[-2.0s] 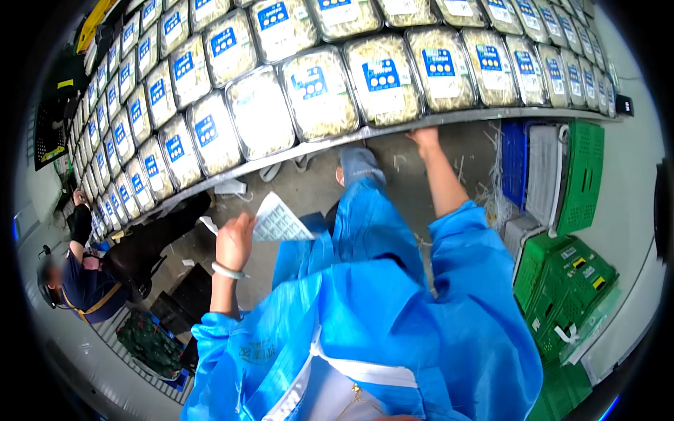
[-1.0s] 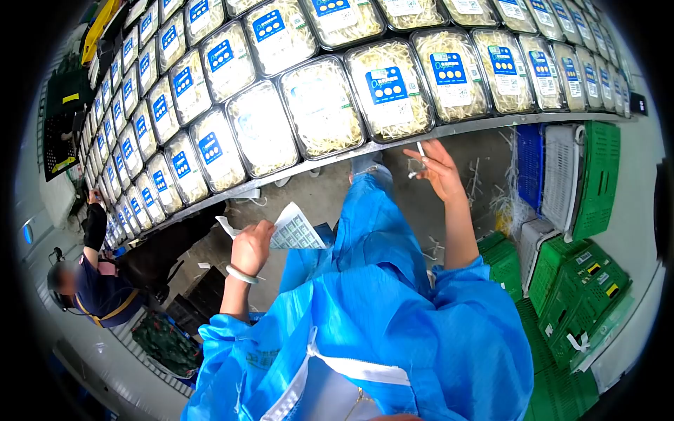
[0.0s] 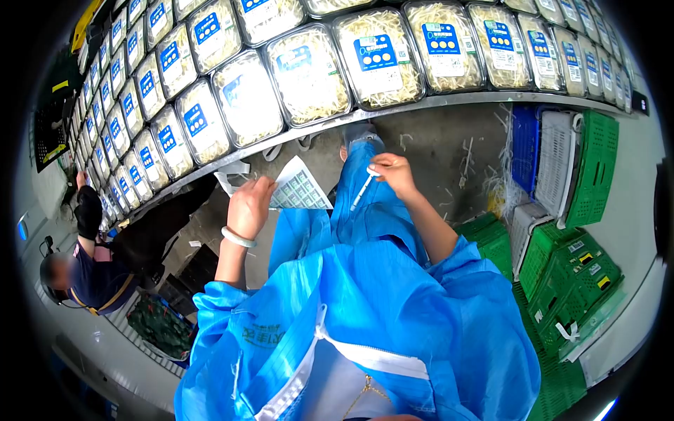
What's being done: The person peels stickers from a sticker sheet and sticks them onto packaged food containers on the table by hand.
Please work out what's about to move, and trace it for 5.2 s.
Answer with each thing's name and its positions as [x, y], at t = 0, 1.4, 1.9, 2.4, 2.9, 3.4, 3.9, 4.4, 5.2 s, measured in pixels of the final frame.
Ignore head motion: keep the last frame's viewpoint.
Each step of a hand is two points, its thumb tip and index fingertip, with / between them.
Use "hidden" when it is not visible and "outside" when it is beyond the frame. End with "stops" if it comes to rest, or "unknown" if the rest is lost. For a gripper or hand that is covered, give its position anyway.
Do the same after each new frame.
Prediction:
sheet of green stickers: [295, 188] [294, 190] [296, 189] [297, 199] [294, 218] [307, 209] [269, 247] [223, 254] [138, 238]
thin white paper strip: [364, 187] [392, 171] [421, 140] [353, 132] [332, 137] [332, 137] hidden hidden hidden
left hand: [275, 186]/[269, 188] [276, 188]/[272, 188] [278, 188]/[273, 189] [278, 199]/[274, 198] [279, 221]/[277, 220] [295, 212]/[292, 216] [252, 249]/[248, 249] [204, 257]/[200, 258] [137, 232]/[130, 231]
right hand: [372, 165]/[371, 162] [395, 173]/[390, 166] [433, 132]/[441, 129] [365, 130]/[362, 123] [385, 83]/[389, 78] [359, 106]/[354, 103] [273, 229]/[272, 212] [224, 301]/[230, 288] [136, 235]/[123, 220]

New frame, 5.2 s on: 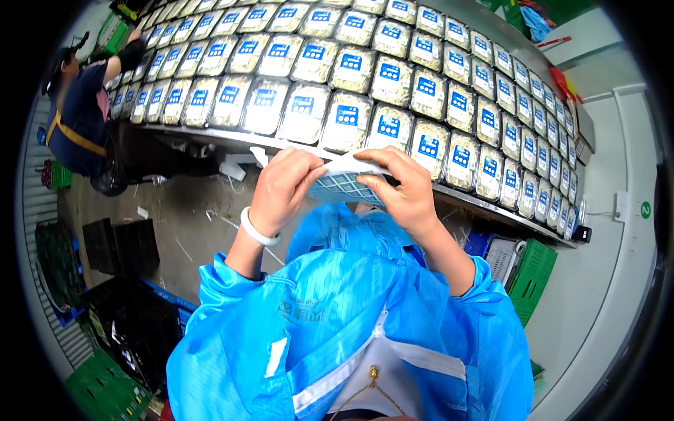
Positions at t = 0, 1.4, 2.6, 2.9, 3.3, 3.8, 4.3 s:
sheet of green stickers: [342, 182] [406, 50] [390, 34] [370, 43] [369, 45] [365, 43] [354, 40]
small strip of green stickers: hidden hidden [405, 23] [446, 15] [454, 31] [429, 17] [399, 3]
left hand: [324, 175]/[317, 168] [395, 33]/[389, 26] [389, 27]/[385, 27] [371, 29]/[366, 31] [366, 36]/[363, 37] [362, 36]/[360, 37] [352, 34]/[349, 35]
right hand: [362, 181]/[363, 161] [434, 43]/[455, 58] [410, 29]/[415, 26] [446, 5]/[444, 8] [454, 24]/[457, 29] [426, 11]/[433, 11] [397, 3]/[402, 1]

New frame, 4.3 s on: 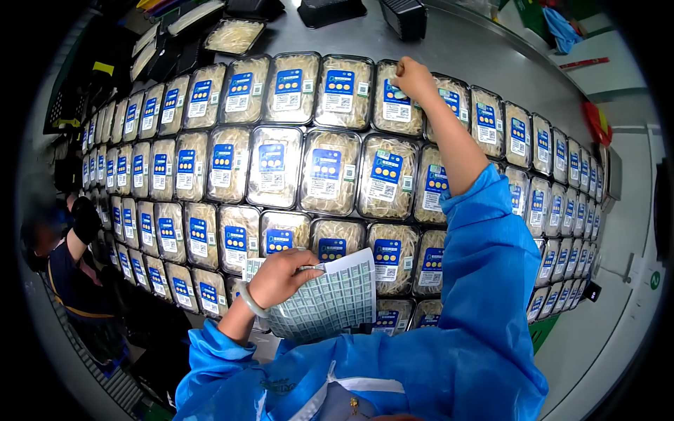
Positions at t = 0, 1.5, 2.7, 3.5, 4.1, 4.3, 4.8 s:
sheet of green stickers: [324, 295] [306, 343] [284, 399] [181, 344] [179, 338] [185, 335] [197, 336]
left hand: [320, 275]/[316, 268] [253, 331]/[240, 318] [225, 379]/[218, 367] [157, 308]/[154, 309] [151, 293]/[151, 291] [152, 297]/[151, 292] [159, 295]/[160, 292]
right hand: [392, 82]/[400, 72] [329, 312]/[334, 299] [339, 383]/[358, 376] [195, 335]/[191, 320] [191, 322]/[190, 311] [212, 327]/[220, 312] [231, 328]/[247, 322]

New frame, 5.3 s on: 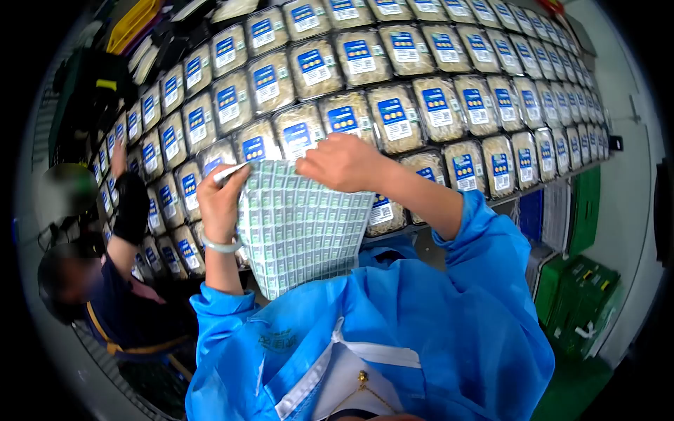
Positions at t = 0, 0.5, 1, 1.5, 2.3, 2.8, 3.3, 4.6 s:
sheet of green stickers: [300, 223] [278, 227] [309, 229] [340, 224] [400, 213] [400, 213] [400, 217] [310, 207]
small strip of green stickers: [301, 168] [441, 112] [472, 101] [505, 98] [525, 96] [511, 89] [426, 86] hidden
left hand: [246, 169]/[247, 169] [208, 184]/[211, 185] [242, 184]/[241, 186] [265, 180]/[266, 180] [335, 166]/[335, 174] [332, 168]/[331, 172] [331, 177]/[328, 179] [264, 168]/[264, 190]
right hand: [311, 172]/[311, 166] [442, 100]/[439, 101] [469, 91]/[473, 93] [501, 91]/[504, 91] [524, 90]/[524, 86] [513, 85]/[512, 79] [429, 89]/[425, 78] [282, 167]/[286, 143]

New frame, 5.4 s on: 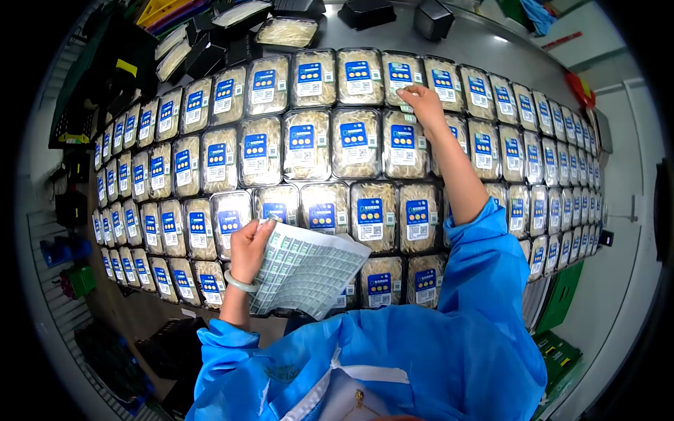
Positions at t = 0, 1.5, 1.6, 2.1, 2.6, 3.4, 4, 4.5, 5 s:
sheet of green stickers: [305, 269] [275, 262] [272, 264] [255, 263] [245, 267] [235, 274] [237, 279] [247, 297] [295, 353]
small strip of green stickers: [405, 103] [267, 71] [269, 73] [229, 81] hidden hidden hidden hidden hidden
left hand: [271, 223]/[266, 241] [251, 232]/[252, 242] [248, 233]/[248, 244] [237, 233]/[239, 234] [229, 235]/[238, 236] [214, 255]/[220, 256] [189, 263]/[198, 262] [190, 273]/[198, 270] [280, 341]/[250, 325]
right hand: [398, 92]/[400, 94] [260, 72]/[265, 63] [264, 72]/[269, 61] [223, 73]/[223, 70] [234, 234]/[233, 225] [193, 96]/[202, 91] [292, 233]/[296, 216] [281, 277]/[271, 251] [312, 324]/[307, 308]

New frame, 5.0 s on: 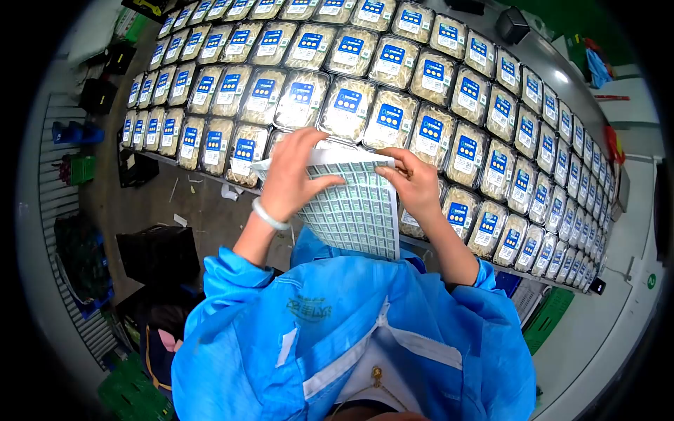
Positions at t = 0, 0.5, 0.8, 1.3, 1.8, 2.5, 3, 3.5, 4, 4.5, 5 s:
sheet of green stickers: [348, 200] [370, 242] [364, 250] [230, 221] [203, 179] [263, 104] [270, 103] [270, 103] [260, 107] [254, 106] [254, 105]
small strip of green stickers: hidden hidden hidden hidden [219, 145] [473, 89] [438, 66] [419, 56] [389, 42] [349, 39] [330, 22]
left hand: [339, 177]/[325, 137] [359, 224]/[352, 217] [352, 228]/[343, 217] [219, 193]/[216, 184] [213, 142]/[209, 132] [253, 82]/[250, 77] [260, 87]/[259, 81] [255, 90]/[255, 85] [245, 97]/[242, 93] [243, 97]/[239, 95] [241, 97]/[241, 81]
right hand: [379, 171]/[380, 153] [405, 218]/[411, 209] [410, 229]/[419, 226] [283, 207]/[297, 183] [247, 150]/[244, 147] [472, 79]/[475, 87] [440, 61]/[444, 61] [416, 48]/[427, 48] [389, 39]/[398, 33] [355, 37]/[358, 29] [264, 96]/[274, 90]

